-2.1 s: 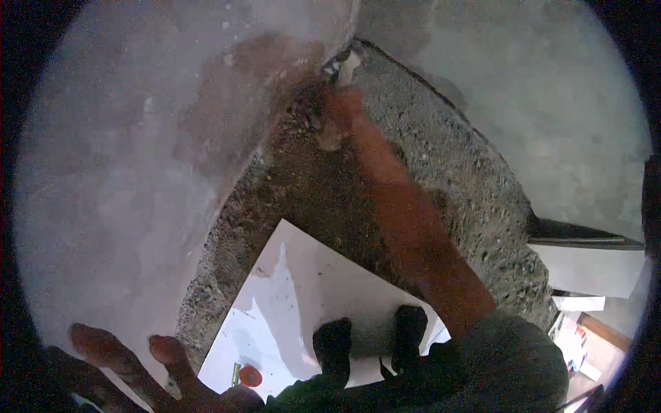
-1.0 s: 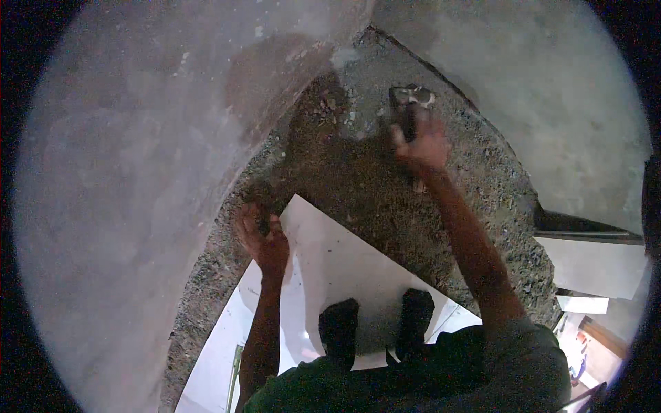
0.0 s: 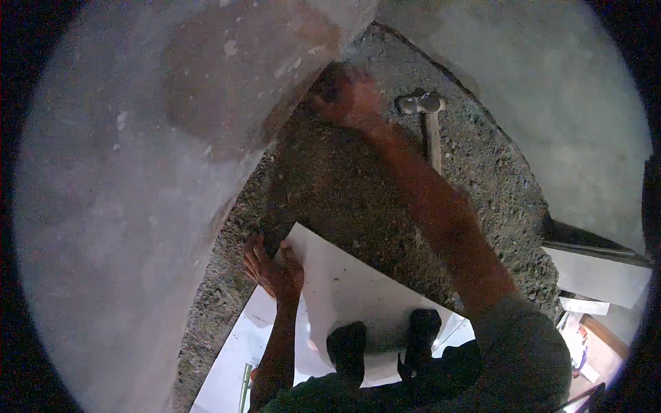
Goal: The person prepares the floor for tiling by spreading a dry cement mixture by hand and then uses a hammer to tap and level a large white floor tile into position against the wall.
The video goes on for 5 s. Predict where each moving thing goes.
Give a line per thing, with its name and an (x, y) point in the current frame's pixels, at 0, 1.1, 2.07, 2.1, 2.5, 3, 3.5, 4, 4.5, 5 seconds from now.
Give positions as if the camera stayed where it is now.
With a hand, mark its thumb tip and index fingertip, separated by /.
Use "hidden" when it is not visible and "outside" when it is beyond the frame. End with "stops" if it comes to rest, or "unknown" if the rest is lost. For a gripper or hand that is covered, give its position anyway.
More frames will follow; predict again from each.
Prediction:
hammer with wooden handle: (431, 130) (431, 130) (431, 130) (431, 130) (431, 130) (431, 130) (431, 130) (431, 130) (431, 130) (414, 194)
left hand: (286, 241)/(260, 234) (290, 235)/(265, 224) (363, 118)/(353, 104) (364, 116)/(356, 104) (518, 230)/(523, 185) (310, 155)/(300, 134) (317, 136)/(302, 115) (324, 132)/(311, 108) (325, 136)/(311, 114) (319, 139)/(305, 117)
right hand: (314, 93)/(326, 71) (514, 257)/(523, 241) (515, 308)/(521, 292) (520, 317)/(526, 305) (471, 345)/(474, 336) (346, 212)/(342, 180) (348, 96)/(341, 72) (395, 75)/(392, 52) (476, 148)/(478, 129) (420, 188)/(423, 160)

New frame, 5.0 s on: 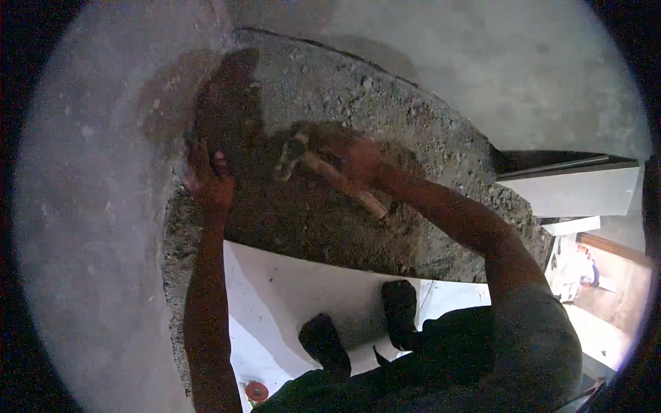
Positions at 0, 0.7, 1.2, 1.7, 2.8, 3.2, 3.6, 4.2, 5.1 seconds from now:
left hand: (219, 156)/(203, 141) (226, 153)/(207, 141) (224, 147)/(204, 136) (217, 176)/(203, 159) (225, 260)/(214, 232) (228, 257)/(214, 228) (242, 250)/(231, 228) (233, 261)/(223, 241) (208, 262)/(208, 265)
right hand: (333, 168)/(330, 139) (359, 105)/(355, 85) (377, 103)/(382, 83) (400, 143)/(404, 135) (443, 243)/(454, 223) (449, 246)/(461, 223) (405, 263)/(402, 237) (425, 190)/(430, 168) (468, 170)/(477, 158)

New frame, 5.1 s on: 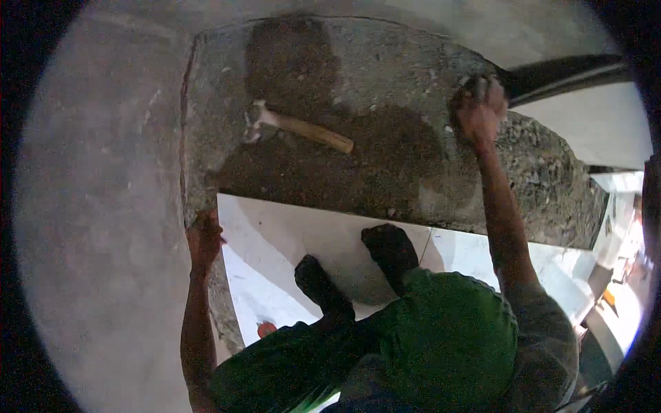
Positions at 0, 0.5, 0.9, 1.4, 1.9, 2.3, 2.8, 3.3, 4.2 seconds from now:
hammer with wooden handle: (295, 127) (289, 117) (347, 138) (300, 202) (265, 295) (272, 309) (268, 308) stops
left hand: (214, 216)/(219, 219) (248, 217)/(236, 208) (314, 239)/(299, 215) (236, 293)/(218, 298) (286, 327)/(278, 336) (244, 304)/(236, 315) (220, 292)/(218, 303) (226, 269)/(219, 275) (220, 286)/(213, 294)
right hand: (467, 94)/(477, 79) (316, 138)/(322, 116) (385, 160)/(385, 129) (353, 182)/(325, 162) (290, 274)/(280, 263) (297, 290)/(287, 281) (294, 292)/(287, 284) (296, 287)/(281, 277) (295, 295)/(284, 285)

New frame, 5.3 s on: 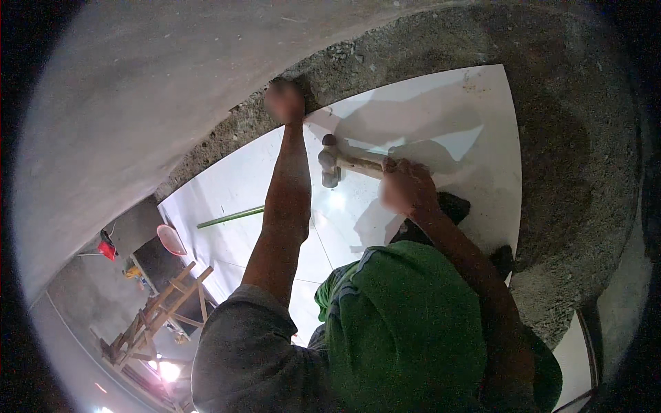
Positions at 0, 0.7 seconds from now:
left hand: (294, 89)/(278, 80) (316, 70)/(299, 70)

